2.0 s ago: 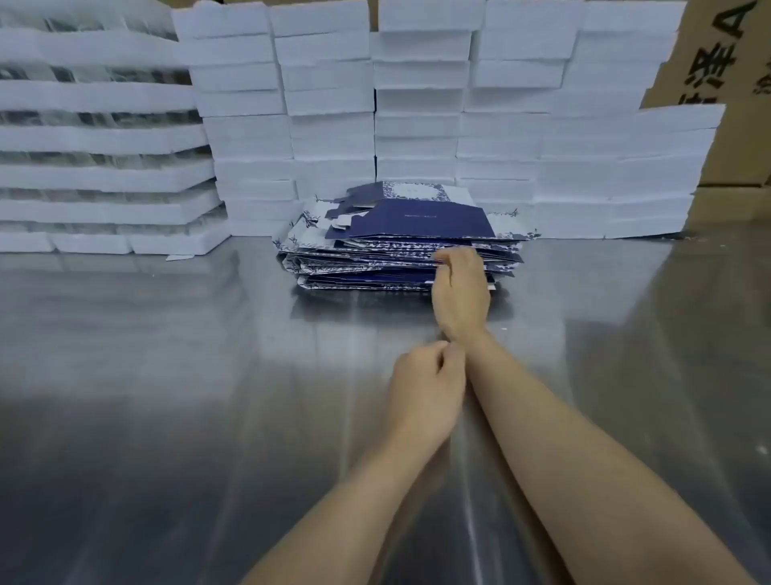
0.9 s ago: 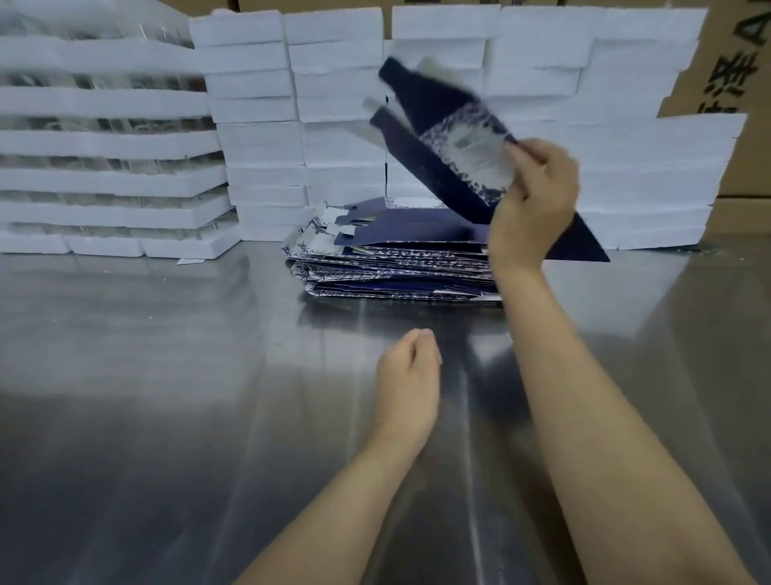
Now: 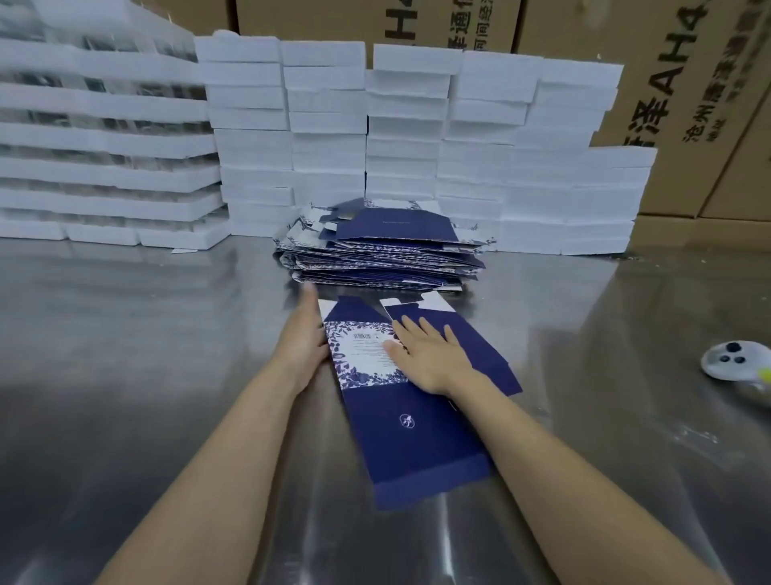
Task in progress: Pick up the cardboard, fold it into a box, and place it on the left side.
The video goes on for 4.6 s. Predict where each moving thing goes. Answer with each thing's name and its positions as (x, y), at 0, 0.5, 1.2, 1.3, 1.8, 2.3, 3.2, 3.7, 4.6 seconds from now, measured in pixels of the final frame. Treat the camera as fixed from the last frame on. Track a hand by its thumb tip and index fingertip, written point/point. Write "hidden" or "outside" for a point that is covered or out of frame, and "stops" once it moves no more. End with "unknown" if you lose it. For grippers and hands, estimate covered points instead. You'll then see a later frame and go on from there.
navy floral cardboard box: (407, 380) (345, 254) (453, 246) (463, 238) (386, 245) (381, 252) (394, 309) (391, 295) (412, 271)
left hand: (323, 282)/(348, 307) (301, 242)/(292, 227) (452, 347)/(433, 257) (473, 342)/(421, 246) (336, 260)/(342, 253) (323, 256)/(339, 272) (369, 270)/(381, 269) (268, 273)/(289, 259) (371, 281)/(359, 250)
right hand: (388, 340)/(396, 320) (491, 268)/(496, 245) (496, 235)/(470, 229) (493, 237)/(476, 245) (462, 270)/(476, 256) (456, 292)/(424, 242) (420, 305)/(446, 229) (466, 276)/(465, 290) (465, 277)/(463, 303)

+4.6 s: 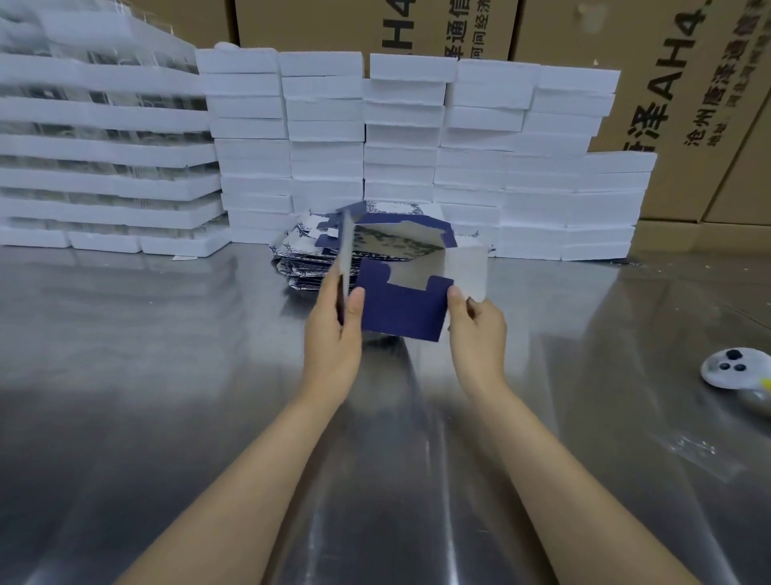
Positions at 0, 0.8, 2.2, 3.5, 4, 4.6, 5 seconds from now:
navy floral cardboard box: (400, 277) (393, 296) (412, 302) (406, 294) (388, 287) (381, 298) (368, 298)
left hand: (359, 287)/(348, 257) (363, 318)/(379, 283) (395, 346)/(390, 277) (371, 304)/(341, 243) (320, 311)/(334, 307) (302, 303)/(302, 299) (304, 292)/(318, 283)
right hand: (454, 283)/(451, 309) (427, 286)/(419, 245) (425, 297)/(419, 268) (452, 294)/(456, 267) (453, 316)/(442, 312) (434, 301)/(437, 287) (396, 336)/(448, 276)

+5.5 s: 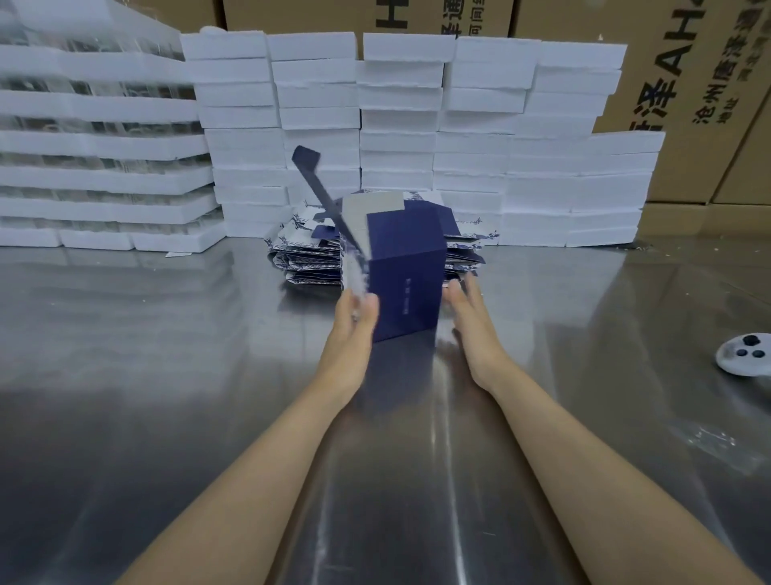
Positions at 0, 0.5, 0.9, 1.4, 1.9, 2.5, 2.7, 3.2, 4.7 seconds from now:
navy floral cardboard box: (392, 275) (389, 284) (404, 308) (405, 314) (412, 315) (401, 311) (416, 315) (412, 304) (404, 299)
left hand: (372, 294)/(355, 276) (317, 280)/(350, 273) (349, 274)/(348, 264) (363, 244)/(373, 281) (364, 260)/(372, 241) (343, 195)/(381, 224) (391, 264)/(385, 251) (401, 268)/(406, 249) (378, 263)/(376, 261)
right hand: (448, 279)/(457, 271) (433, 289)/(450, 266) (463, 284)/(453, 264) (444, 275)/(434, 260) (438, 267)/(435, 257) (454, 254)/(439, 253) (426, 223)/(408, 228) (423, 266)/(417, 255) (437, 245)/(431, 232)

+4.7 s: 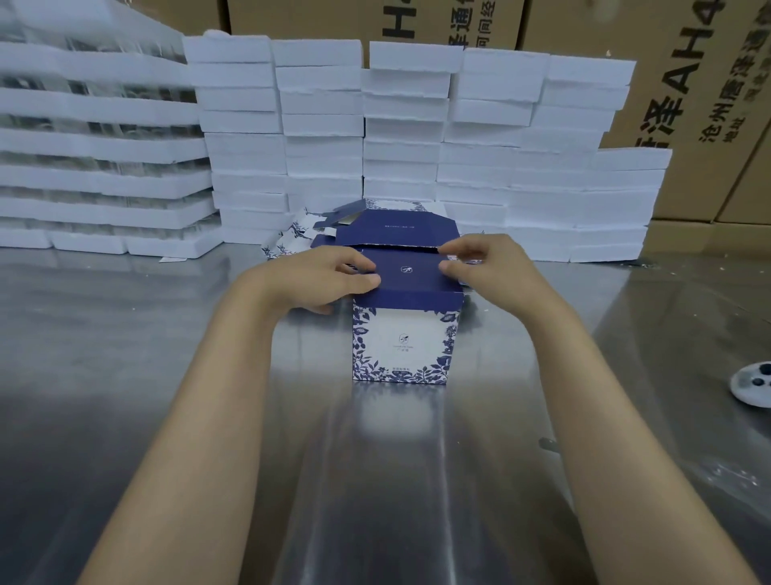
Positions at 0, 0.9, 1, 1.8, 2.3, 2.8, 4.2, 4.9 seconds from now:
navy floral cardboard box: (406, 316) (384, 349) (386, 349) (389, 350) (391, 349) (377, 342) (354, 304) (205, 265)
left hand: (380, 279)/(378, 275) (400, 271)/(372, 278) (405, 272)/(375, 282) (370, 264)/(360, 285) (377, 264)/(363, 285) (371, 272)/(384, 268) (386, 301)/(365, 255) (241, 277)/(211, 236)
right hand: (443, 260)/(436, 247) (411, 284)/(416, 288) (402, 275)/(407, 277) (427, 302)/(394, 287) (401, 268)/(411, 270) (452, 268)/(437, 265) (405, 301)/(386, 273) (375, 340)/(354, 346)

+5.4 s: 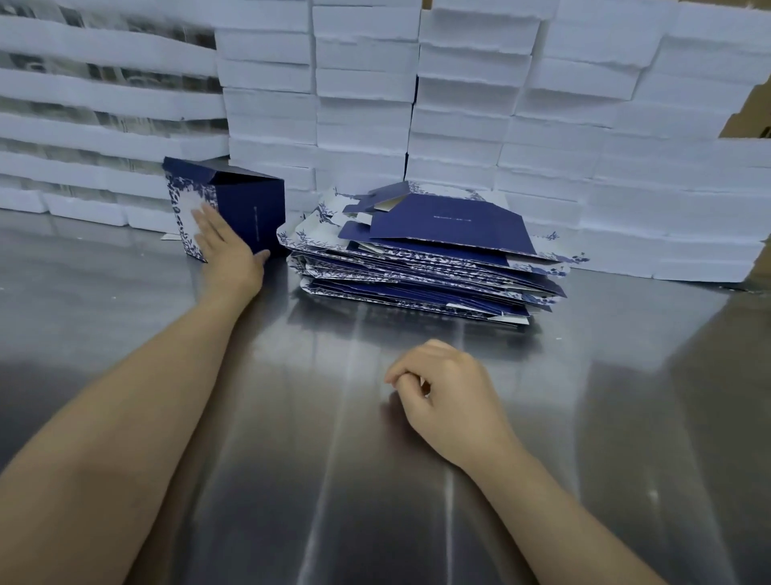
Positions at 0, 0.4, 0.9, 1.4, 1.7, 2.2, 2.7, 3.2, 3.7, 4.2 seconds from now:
navy floral cardboard box: (227, 211) (227, 209) (230, 207) (237, 200) (241, 201) (227, 200) stops
navy floral cardboard box: (448, 222) (448, 222) (448, 222) (448, 222) (448, 222) (448, 222) (448, 222) (530, 133) (422, 286) (381, 395)
left hand: (262, 249)/(205, 211) (237, 246)/(180, 228) (246, 241)/(178, 213) (251, 241)/(247, 233) (260, 254)/(271, 241) (423, 413)/(434, 343) (451, 419)/(469, 388) (446, 375)/(446, 348) (414, 335)/(441, 349) (327, 335)/(325, 349)
right hand: (407, 370)/(388, 384) (404, 370)/(384, 386) (405, 372)/(384, 386) (404, 371)/(383, 385) (406, 369)/(385, 383) (430, 313)/(413, 305) (447, 273)/(451, 248) (631, 155)/(618, 124) (506, 255)/(507, 293) (417, 379)/(428, 356)

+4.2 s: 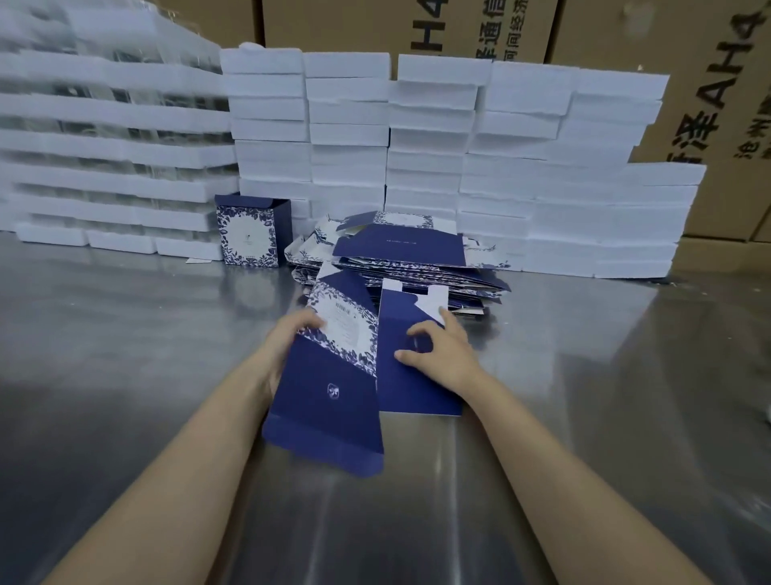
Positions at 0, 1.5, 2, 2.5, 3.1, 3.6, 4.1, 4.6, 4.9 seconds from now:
navy floral cardboard box: (367, 362) (211, 332) (168, 369) (322, 256) (366, 271) (401, 299) (376, 291) (409, 302) (410, 304)
left hand: (327, 322)/(326, 330) (323, 253)/(346, 258) unknown
right hand: (395, 353)/(403, 337) (378, 306)/(448, 252) (182, 377)/(78, 288) (389, 259)/(369, 245) (420, 324)/(456, 291) (495, 310)/(487, 290) (417, 352)/(431, 277) (437, 322)/(478, 272) (444, 307)/(448, 275)

